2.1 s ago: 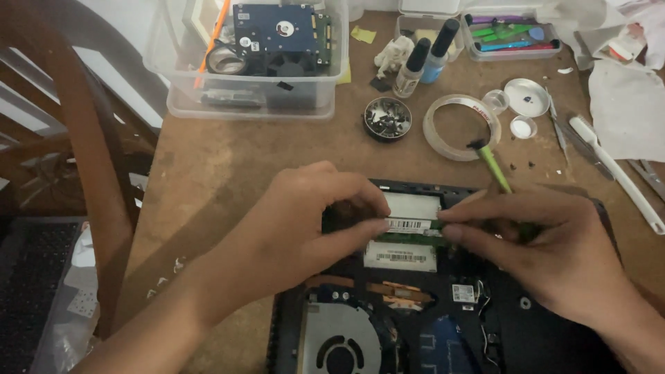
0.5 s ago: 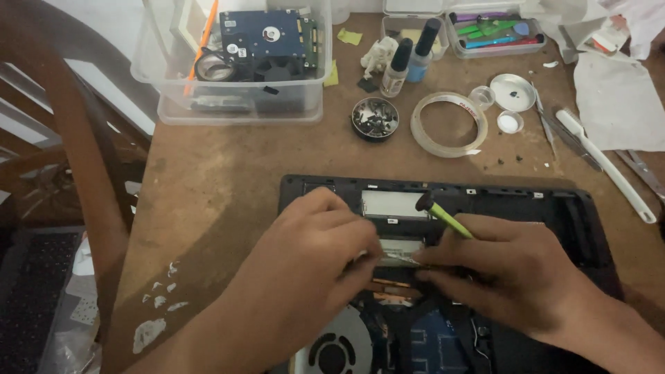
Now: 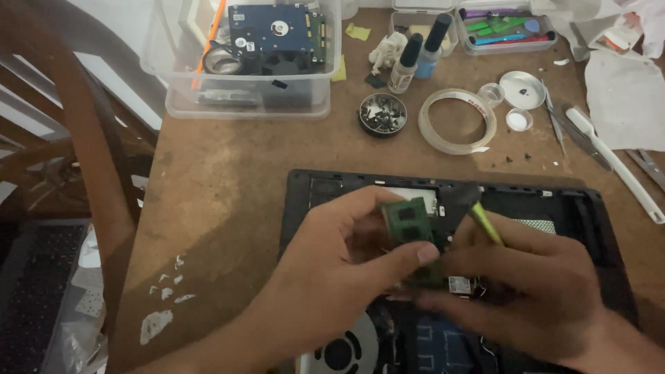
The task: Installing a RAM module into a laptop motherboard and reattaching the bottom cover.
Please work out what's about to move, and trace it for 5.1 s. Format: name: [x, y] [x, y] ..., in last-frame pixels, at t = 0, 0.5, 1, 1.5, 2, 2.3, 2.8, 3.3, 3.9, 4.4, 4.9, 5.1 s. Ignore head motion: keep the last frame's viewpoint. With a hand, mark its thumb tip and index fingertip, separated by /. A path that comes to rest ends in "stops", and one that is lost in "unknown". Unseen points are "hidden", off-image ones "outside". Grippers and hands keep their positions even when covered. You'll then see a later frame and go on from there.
green RAM module: [414, 239] [411, 253] [396, 245] stops
lime green screwdriver: [486, 224] [491, 246] [446, 236] [450, 239] [452, 244] [452, 253] [464, 212] [450, 247] [640, 120] outside hidden hidden
left hand: [431, 247]/[425, 221] [418, 291]/[394, 215] [375, 260]/[370, 257] [370, 260]/[363, 262] [368, 260]/[362, 259] [366, 259]/[360, 262] [371, 256]/[369, 250] [383, 268]/[354, 272] [396, 200]/[397, 179] [365, 185]/[365, 175] [360, 188]/[361, 178] [357, 185]/[359, 176]
right hand: [426, 293]/[440, 273] [447, 258]/[437, 236] [430, 261]/[416, 238] [436, 273]/[413, 231] [434, 267]/[414, 233] [438, 272]/[423, 242] [434, 264]/[419, 251] [454, 278]/[429, 250] [580, 134]/[650, 100] [629, 125]/[626, 120] outside outside

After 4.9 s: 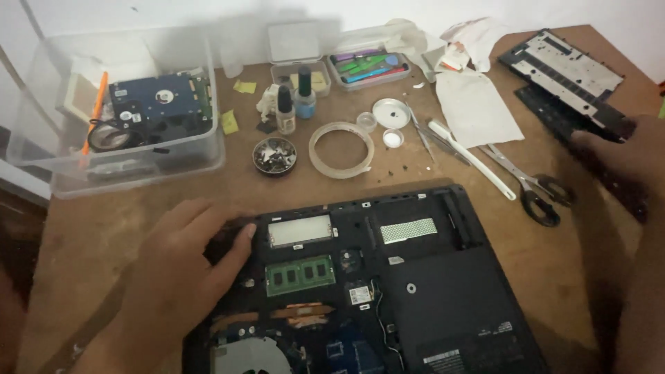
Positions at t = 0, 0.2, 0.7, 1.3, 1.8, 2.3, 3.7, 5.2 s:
lime green screwdriver: hidden hidden hidden [631, 134] [470, 183] [438, 172] [437, 169] [467, 162]
black laptop bottom cover: [566, 75] [566, 75] [512, 79] [401, 89] [306, 249] [309, 317] [329, 300] [343, 282]
left hand: [248, 229]/[250, 219] [245, 227]/[248, 218] [240, 222]/[249, 213] [265, 272]/[153, 112] [160, 278]/[171, 267] [155, 302]/[180, 289] [258, 311]/[224, 223] [283, 326]/[248, 228]
right hand: [573, 129]/[593, 125] [592, 115]/[637, 107] unknown

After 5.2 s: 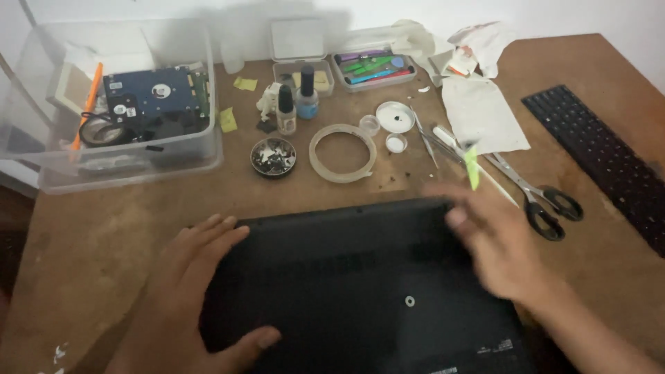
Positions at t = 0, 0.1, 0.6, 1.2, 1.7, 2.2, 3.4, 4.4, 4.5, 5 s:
lime green screwdriver: [473, 171] [517, 137] [462, 137] [475, 146] [461, 147] [459, 148] [512, 139] [425, 199] [425, 200] [412, 206]
tiny black screw: hidden hidden hidden hidden hidden hidden [428, 159] [359, 216] stops
left hand: [276, 333]/[244, 230] [272, 325]/[242, 232] [256, 295]/[233, 233] [256, 287]/[242, 236] [292, 256]/[290, 221] [289, 256]/[287, 224] [422, 156]/[421, 155] [356, 210]/[349, 203] stops
right hand: [457, 212]/[431, 189] [491, 178]/[459, 154] [429, 156]/[424, 153] [440, 159]/[428, 158] [431, 159]/[422, 157] [432, 158]/[423, 156] [472, 154]/[547, 111] [387, 221]/[458, 182] [386, 220]/[455, 180] [381, 225]/[435, 190]

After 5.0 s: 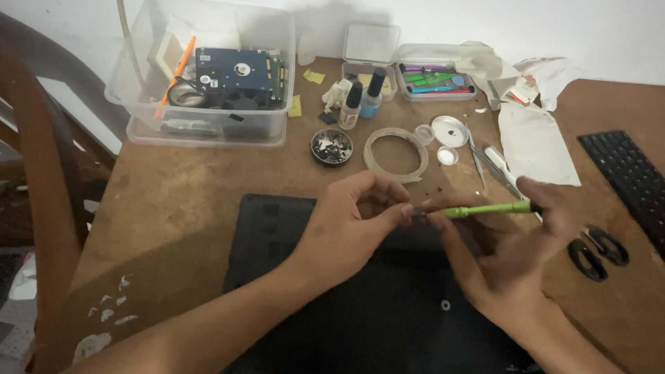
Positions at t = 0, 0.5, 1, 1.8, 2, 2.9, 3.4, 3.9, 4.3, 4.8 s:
lime green screwdriver: [480, 210] [500, 169] [443, 178] [439, 185] [436, 192] [430, 195] [427, 195] [442, 188] [535, 176] [491, 197]
tiny black screw: [414, 214] [426, 202] [412, 207] [408, 210] [410, 212] [406, 211] [407, 215] hidden hidden hidden
tiny black screw: hidden hidden hidden hidden hidden hidden hidden hidden [447, 183] [414, 210]
left hand: [411, 210]/[407, 203] [423, 208]/[426, 194] [405, 210]/[409, 185] [403, 210]/[406, 183] [402, 211]/[405, 182] [366, 198]/[395, 183] [380, 196]/[401, 187] [446, 183]/[437, 178] [440, 188]/[438, 187] [412, 205]/[402, 196]
right hand: [440, 225]/[512, 197] [459, 197]/[532, 121] [429, 210]/[442, 148] [424, 202]/[439, 161] [426, 208]/[430, 162] [422, 205]/[433, 166] [422, 212]/[427, 173] [420, 197]/[447, 167] [505, 173]/[588, 140] [466, 202]/[547, 155]

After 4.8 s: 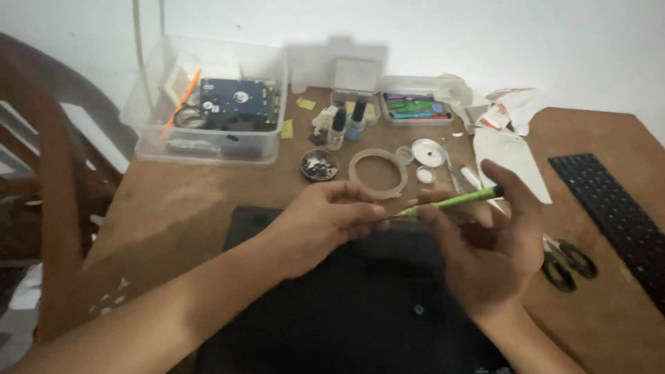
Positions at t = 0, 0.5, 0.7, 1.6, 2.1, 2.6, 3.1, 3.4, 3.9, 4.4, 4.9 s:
lime green screwdriver: [447, 203] [360, 218] [358, 216] [357, 215] [283, 159] [249, 157] [238, 156] [236, 156] [234, 165] [217, 167] [233, 168]
tiny black screw: [387, 217] [366, 220] [366, 220] [365, 220] [333, 190] [295, 203] [291, 205] [290, 205] hidden hidden hidden
left hand: [384, 212]/[376, 205] [362, 212]/[351, 208] [362, 209]/[350, 205] [362, 212]/[354, 206] [336, 199]/[331, 183] [296, 209]/[296, 192] [292, 209]/[296, 184] [289, 208]/[301, 174] [284, 233]/[295, 205] [323, 252]/[330, 212] [316, 257]/[309, 211]
right hand: [427, 207]/[488, 166] [400, 222]/[449, 181] [400, 225]/[452, 187] [400, 221]/[449, 178] [355, 177]/[388, 109] [304, 193]/[294, 145] [297, 194]/[282, 148] [302, 198]/[286, 153] [297, 203]/[282, 166] [291, 198]/[281, 168] [302, 199]/[292, 161]

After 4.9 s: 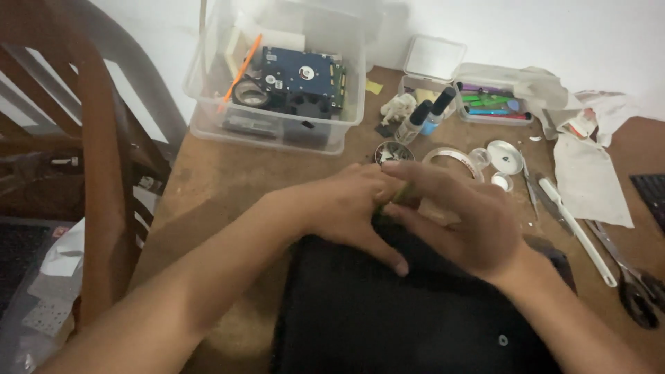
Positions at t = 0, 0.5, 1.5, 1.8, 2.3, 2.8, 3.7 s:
lime green screwdriver: [398, 197] [477, 226] [577, 261] [577, 264] [555, 122] [546, 111] [546, 111]
metal tweezers: [530, 190] [530, 190] [530, 190] [530, 190] [530, 190] [530, 190] [505, 99]
left hand: [398, 273]/[385, 216] [355, 275]/[399, 207] [383, 258]/[381, 224] [383, 254]/[379, 224] [397, 259]/[376, 221] [392, 248]/[374, 219] [378, 246]/[376, 223]
right hand: [391, 207]/[393, 165] [377, 205]/[384, 177] [530, 238]/[521, 225] [528, 239]/[517, 228] [538, 135]/[533, 119] [543, 200]/[548, 187] [515, 112]/[521, 103]

